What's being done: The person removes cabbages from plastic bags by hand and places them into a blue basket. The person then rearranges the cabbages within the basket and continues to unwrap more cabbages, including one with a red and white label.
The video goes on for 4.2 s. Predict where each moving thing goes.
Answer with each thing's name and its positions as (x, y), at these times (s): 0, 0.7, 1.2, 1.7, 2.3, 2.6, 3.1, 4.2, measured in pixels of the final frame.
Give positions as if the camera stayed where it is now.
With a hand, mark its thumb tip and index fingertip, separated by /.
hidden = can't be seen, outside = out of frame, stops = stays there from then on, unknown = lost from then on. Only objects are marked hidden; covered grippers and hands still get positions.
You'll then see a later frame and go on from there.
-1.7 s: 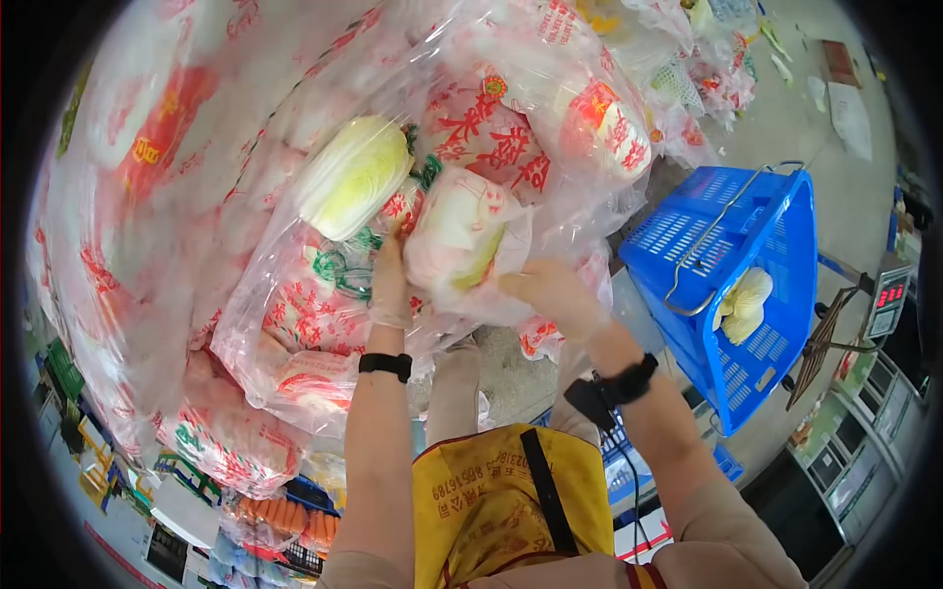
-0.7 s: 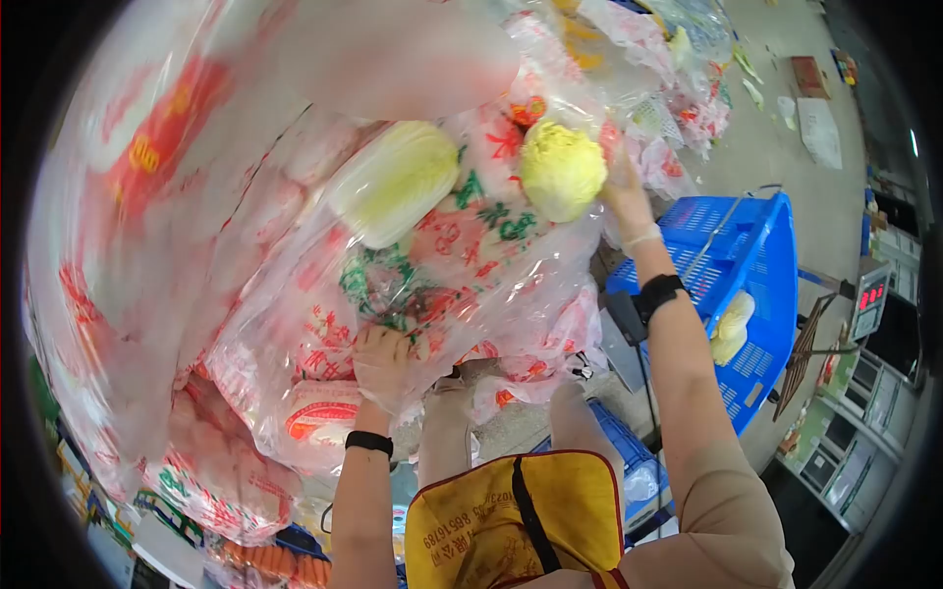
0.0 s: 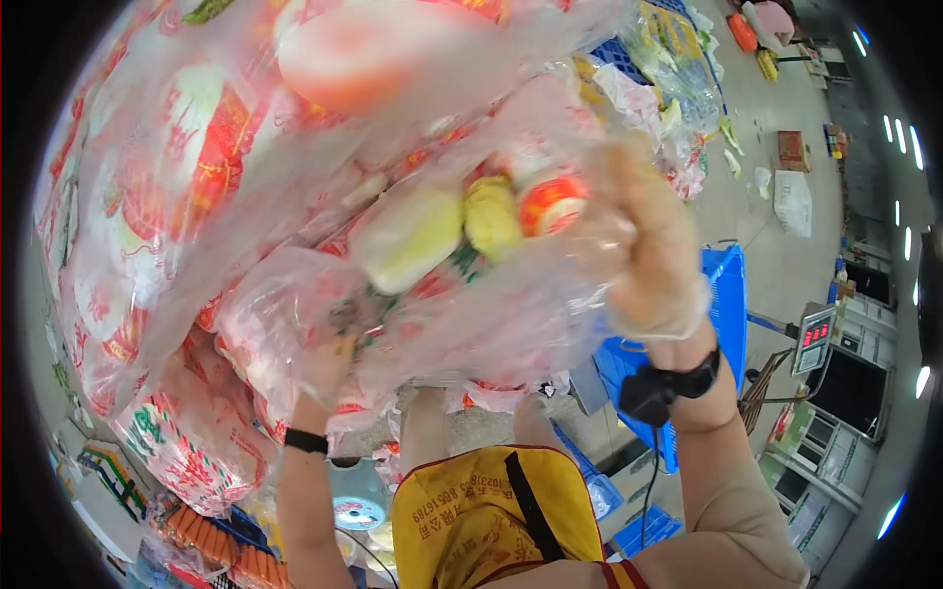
pale napa cabbage: (408, 236) (278, 286) stops
yellow-green napa cabbage: (492, 216) (344, 289) (333, 289) stops
white and yellow napa cabbage: (545, 191) (385, 327) (388, 328) (390, 323) (389, 296) (388, 297) (369, 314) (317, 350)
large clear plastic bag: (471, 272) (393, 321) (366, 319) (372, 318) (376, 302) stops
red and white labelled wrapper: (550, 197) (374, 334) (372, 338) (367, 330) (365, 298) (357, 302) (319, 334) (272, 375)
left hand: (344, 351)/(344, 344) (329, 349)/(311, 325) (401, 403)/(388, 385) (382, 343)/(366, 332) (394, 356)/(378, 316) (398, 348)/(369, 316) (355, 353)/(356, 333) (295, 384)/(305, 363)
right hand: (630, 161)/(624, 182) (538, 323)/(535, 313) (448, 314)/(443, 287) (457, 291)/(458, 262) (465, 305)/(439, 278) (446, 288)/(415, 256) (421, 282)/(421, 288) (505, 225)/(465, 186)

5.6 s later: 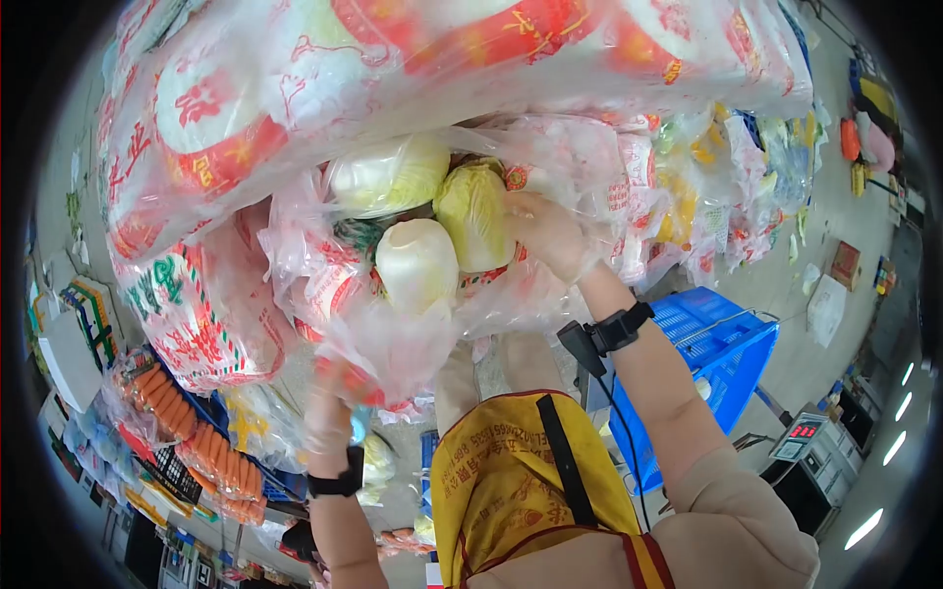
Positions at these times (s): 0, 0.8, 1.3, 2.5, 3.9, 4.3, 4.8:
white and yellow napa cabbage: (417, 265) (456, 253) stops
light green napa cabbage: hidden hidden hidden (547, 179) (547, 170) (539, 170) (525, 290)
large clear plastic bag: (464, 228) (483, 229) (488, 229) (509, 232) stops
red-printed plastic wrapper: hidden hidden hidden (554, 182) (565, 161) (612, 161) (703, 221)
left hand: (356, 383)/(354, 376) (494, 207)/(495, 197) (560, 241)/(553, 225) (497, 170)/(534, 158) (546, 233)/(518, 180) (552, 194)/(521, 166) (512, 249)/(535, 230)
right hand: (503, 214)/(498, 189) (504, 169)/(510, 163) (524, 165)/(517, 150) (540, 179)/(543, 160) (564, 199)/(571, 188) (623, 180)/(622, 173) (798, 216)/(775, 190)

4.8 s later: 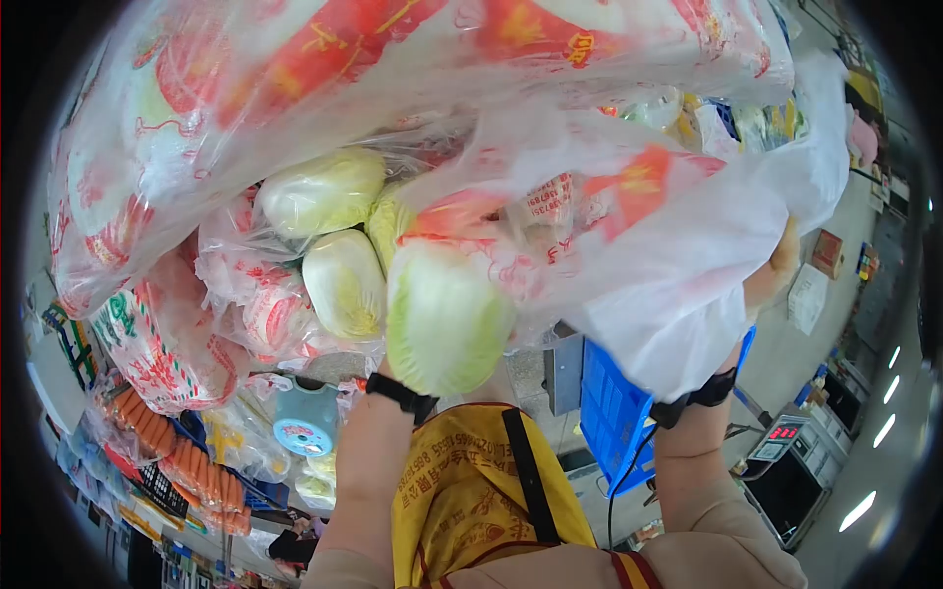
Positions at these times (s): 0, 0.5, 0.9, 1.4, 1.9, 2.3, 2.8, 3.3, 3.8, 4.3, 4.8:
light green napa cabbage: (446, 317) (326, 246) (384, 205) (446, 169) stops
large napa cabbage: hidden (485, 259) (483, 286) (480, 314) (485, 264) (493, 307) (484, 320) (490, 293) (476, 384) (458, 301) (466, 297)
large clear plastic bag: (420, 221) (420, 221) (439, 257) (425, 265) stops
red-printed plastic wrapper: (648, 236) (765, 253) hidden hidden hidden hidden hidden hidden hidden hidden hidden
red and white labelled wrapper: hidden (485, 259) (482, 286) (478, 314) (484, 264) (493, 307) (484, 320) (490, 293) (476, 384) (458, 301) (465, 299)
left hand: (421, 277)/(451, 251) (294, 275)/(314, 247) (452, 312)/(443, 292) (450, 304)/(466, 291) (475, 261)/(480, 234) (460, 276)/(482, 271) (450, 300)/(471, 276) (437, 266)/(471, 258) (431, 339)/(461, 296) (416, 331)/(434, 296) (431, 336)/(432, 291)
right hand: (773, 227)/(743, 196) (705, 237)/(699, 231) (460, 231)/(477, 225) (487, 336)/(478, 297) (482, 297)/(497, 238) (496, 348)/(493, 300) (488, 364)/(508, 308) (530, 300)/(514, 263) (534, 406)/(491, 322) (510, 337)/(529, 279) (508, 319)/(519, 311)

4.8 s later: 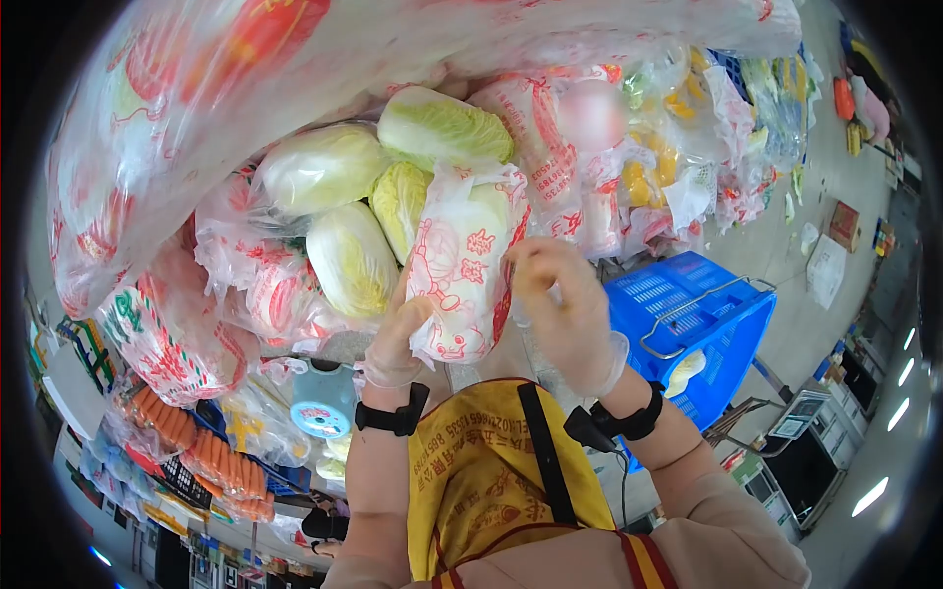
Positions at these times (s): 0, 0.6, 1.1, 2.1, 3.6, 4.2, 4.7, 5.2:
light green napa cabbage: (445, 130) (445, 130) (445, 130) (445, 130) (445, 130) (445, 130) (451, 131) (459, 166)
large napa cabbage: (466, 262) (467, 295) (455, 333) (459, 338) (341, 207) (344, 205) (367, 177) (322, 226)
red and white labelled wrapper: (466, 265) (469, 297) (452, 336) (429, 285) hidden hidden hidden hidden
left hand: (429, 305)/(433, 259) (414, 304)/(447, 282) (415, 341)/(449, 305) (360, 246)/(415, 228) (364, 250)/(391, 241) (504, 282)/(495, 259) (400, 222)/(339, 136) (293, 223)/(318, 212)
right hand: (508, 282)/(519, 273) (494, 290)/(508, 289) (474, 313)/(460, 236) (453, 275)/(424, 208) (607, 235)/(604, 209) (511, 247)/(512, 237) (437, 179)/(478, 131) (454, 172)/(478, 126)

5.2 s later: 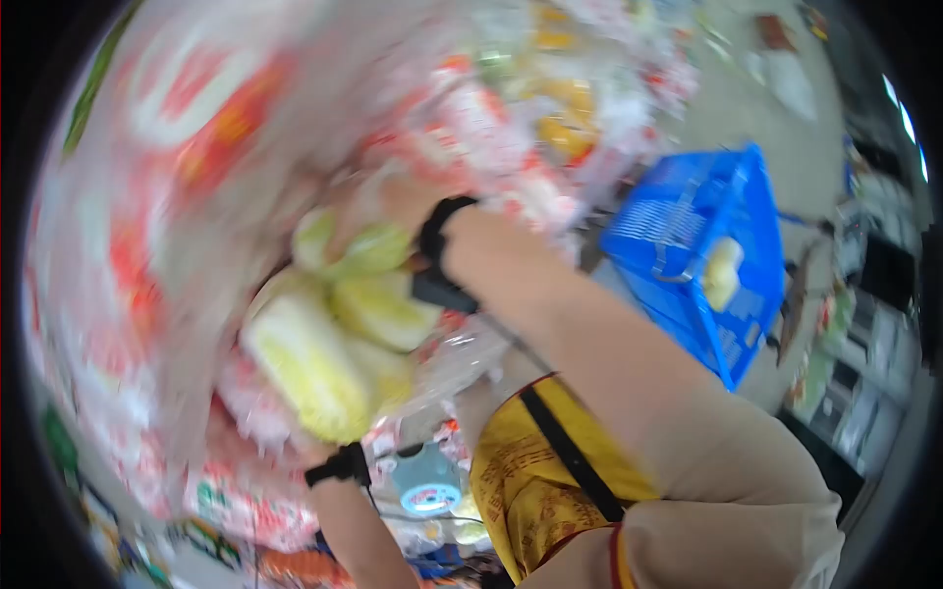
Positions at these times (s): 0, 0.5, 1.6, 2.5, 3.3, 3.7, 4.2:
white and yellow napa cabbage: (386, 375) (386, 375) (386, 375) (386, 375) (386, 375) (386, 375) (358, 365)
light green napa cabbage: (373, 247) hidden (746, 322) (696, 309) stops
large napa cabbage: (309, 358) (312, 348) (691, 362) (735, 327) (730, 317) hidden hidden
left hand: (277, 376)/(297, 351) (285, 354)/(311, 322) (725, 307)/(705, 299) (752, 315)/(741, 311) (767, 307)/(758, 316) (616, 342)/(618, 342) (314, 373)/(300, 363)
right hand: (363, 261)/(364, 205) (369, 297)/(371, 240) (748, 327)/(742, 305) (758, 322)/(749, 313) (744, 316)/(739, 322) (744, 293)/(734, 295) (412, 314)/(418, 297)

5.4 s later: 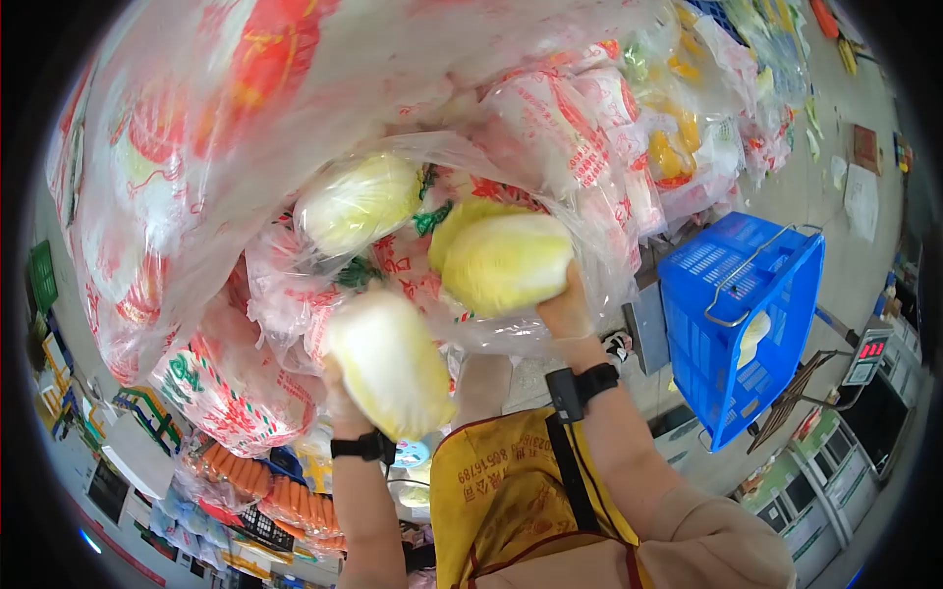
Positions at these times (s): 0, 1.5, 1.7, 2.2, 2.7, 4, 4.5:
yellow-green napa cabbage: (504, 262) (757, 312) (756, 307) (754, 308) (754, 308) hidden hidden
white and yellow napa cabbage: (389, 364) (792, 340) (789, 323) (776, 306) (819, 328) hidden hidden
cabbage in red-printed wrap: hidden hidden hidden hidden hidden (575, 198) (508, 222)
large clear plastic bag: (471, 243) (471, 243) (471, 243) (471, 243) (471, 243) (500, 218) (508, 209)
left hand: (332, 355)/(367, 321) (818, 325)/(794, 315) (803, 313)/(789, 308) (779, 309)/(782, 283) (772, 334)/(764, 326) (518, 149)/(519, 138) (500, 208)/(467, 189)
right hand: (574, 257)/(542, 242) (769, 316)/(781, 324) (767, 322)/(772, 325) (761, 381)/(767, 371) (790, 374)/(785, 374) (553, 154)/(555, 159) (529, 228)/(513, 215)

